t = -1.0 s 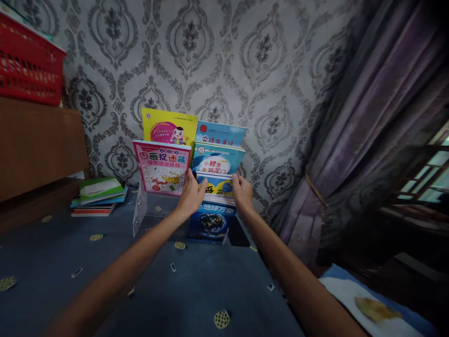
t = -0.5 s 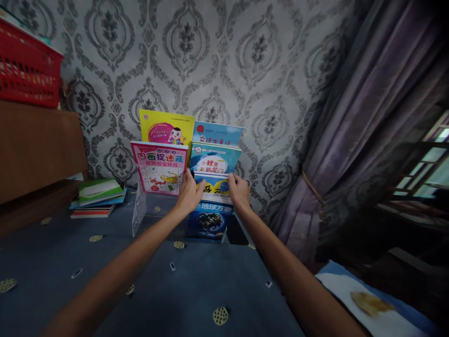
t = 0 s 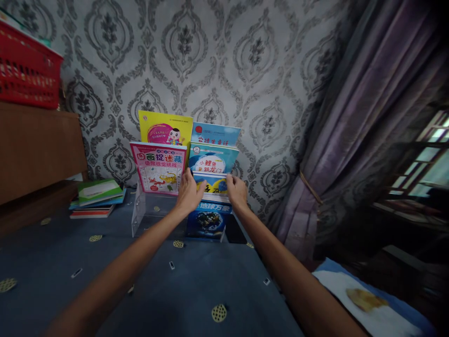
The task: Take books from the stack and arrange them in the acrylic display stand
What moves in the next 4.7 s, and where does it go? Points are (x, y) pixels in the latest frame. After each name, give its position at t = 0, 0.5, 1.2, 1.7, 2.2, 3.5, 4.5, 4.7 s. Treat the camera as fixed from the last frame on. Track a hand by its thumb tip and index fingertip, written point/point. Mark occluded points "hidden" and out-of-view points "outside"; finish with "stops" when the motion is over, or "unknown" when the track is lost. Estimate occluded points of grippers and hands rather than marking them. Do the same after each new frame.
green picture puzzle book: (99, 191) (99, 191) (99, 191) (99, 191) (99, 191) (97, 191) (87, 236) (89, 247)
left hand: (204, 181)/(190, 167) (205, 181)/(192, 167) (204, 181)/(194, 166) (204, 186)/(193, 170) (152, 215)/(155, 204) (91, 204)/(92, 204) (61, 273)/(76, 264) (71, 288)/(80, 283)
right hand: (227, 174)/(224, 180) (227, 174)/(224, 178) (228, 174)/(225, 175) (229, 175)/(228, 176) (171, 253)/(159, 250) (134, 283)/(126, 285) stops

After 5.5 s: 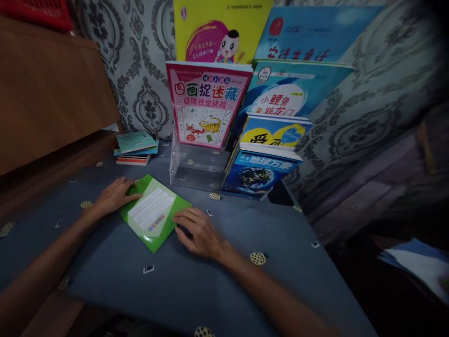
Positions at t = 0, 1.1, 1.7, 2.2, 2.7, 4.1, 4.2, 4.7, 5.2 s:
green picture puzzle book: (154, 210) (206, 232) (205, 231) (203, 230) (204, 229) (198, 234) (198, 231) (205, 228) (209, 233)
left hand: (142, 193)/(135, 189) (178, 213)/(181, 212) (195, 218)/(205, 214) (184, 208)/(187, 207) (199, 242)/(206, 241) (174, 193)/(179, 191) (175, 193)/(179, 192) (214, 253)/(233, 261) (243, 246)/(246, 241)
right hand: (176, 227)/(170, 225) (224, 215)/(220, 204) (224, 218)/(221, 208) (225, 218)/(221, 209) (221, 218)/(212, 210) (178, 215)/(169, 209) (197, 215)/(187, 209) (243, 214)/(233, 209) (244, 213)/(233, 208)

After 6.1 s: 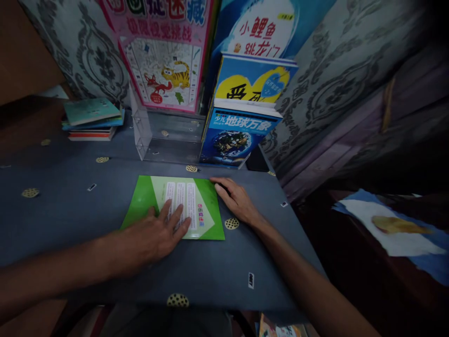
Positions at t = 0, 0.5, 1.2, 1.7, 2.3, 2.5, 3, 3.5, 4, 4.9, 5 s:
green picture puzzle book: (175, 206) (183, 207) (178, 212) (179, 214) (180, 214) (180, 213) (179, 210) stops
left hand: (153, 237)/(190, 221) (165, 216)/(182, 198) (156, 201)/(158, 196) (159, 181)/(166, 177) (157, 181)/(165, 176) (157, 181)/(165, 177) (186, 191)/(199, 188) (175, 256)/(203, 266) (161, 237)/(171, 226) (157, 187)/(156, 174) (155, 183)/(153, 172)
right hand: (215, 186)/(207, 180) (235, 172)/(210, 184) (204, 198)/(204, 194) (210, 186)/(205, 184) (174, 182)/(164, 179) (200, 179)/(192, 175) (211, 180)/(200, 174) (206, 183)/(198, 175) (158, 272)/(148, 215) (197, 197)/(198, 176) (196, 198)/(198, 175)

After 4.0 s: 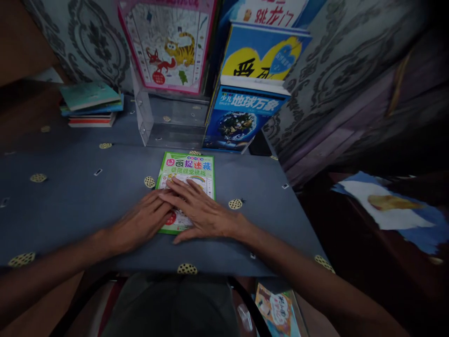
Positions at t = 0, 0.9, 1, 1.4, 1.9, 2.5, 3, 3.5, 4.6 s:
green picture puzzle book: (186, 191) (186, 192) (186, 192) (183, 189) (179, 193) (174, 196) (173, 197) (171, 197) (179, 188)
left hand: (169, 217)/(179, 206) (164, 169)/(161, 158) (162, 166)/(158, 156) (165, 157)/(167, 153) (189, 182)/(192, 170) (202, 195)/(193, 165) (194, 186)/(197, 170) (187, 181)/(190, 176) (167, 165)/(167, 160)
right hand: (169, 245)/(157, 195) (202, 180)/(203, 160) (201, 180)/(203, 159) (199, 172)/(195, 167) unknown

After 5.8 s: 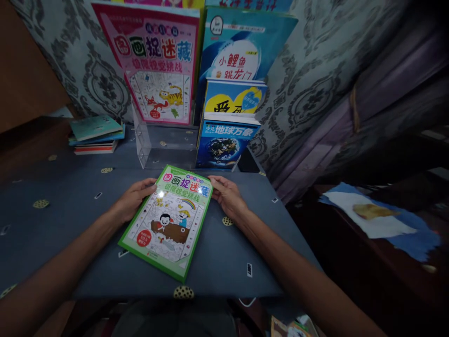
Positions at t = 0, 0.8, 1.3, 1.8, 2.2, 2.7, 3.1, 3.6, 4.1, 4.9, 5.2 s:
green picture puzzle book: (170, 219) (165, 198) (166, 198) (171, 192) (171, 174) (172, 175) (174, 179) (174, 179) (174, 178) (109, 162) (116, 145)
right hand: (207, 178)/(208, 179) (186, 243)/(180, 239) (187, 214)/(181, 219) (192, 193)/(190, 193) (197, 181)/(192, 181) (197, 184)/(192, 187) (198, 188)/(199, 197) (198, 187)/(195, 193) (199, 185)/(198, 193) (157, 185)/(155, 187) (168, 171)/(160, 169)

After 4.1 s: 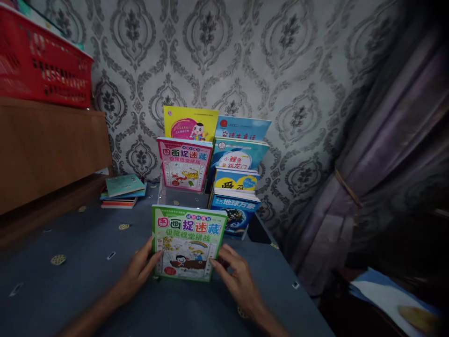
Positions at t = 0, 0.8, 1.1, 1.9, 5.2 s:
green picture puzzle book: (187, 246) (138, 225) (151, 215) (155, 206) (173, 168)
left hand: (161, 251)/(165, 236) (143, 231)/(136, 234) unknown
right hand: (210, 258)/(209, 266) (173, 254)/(170, 254) (186, 242)/(178, 238) (184, 232)/(183, 231) (200, 192)/(193, 184)

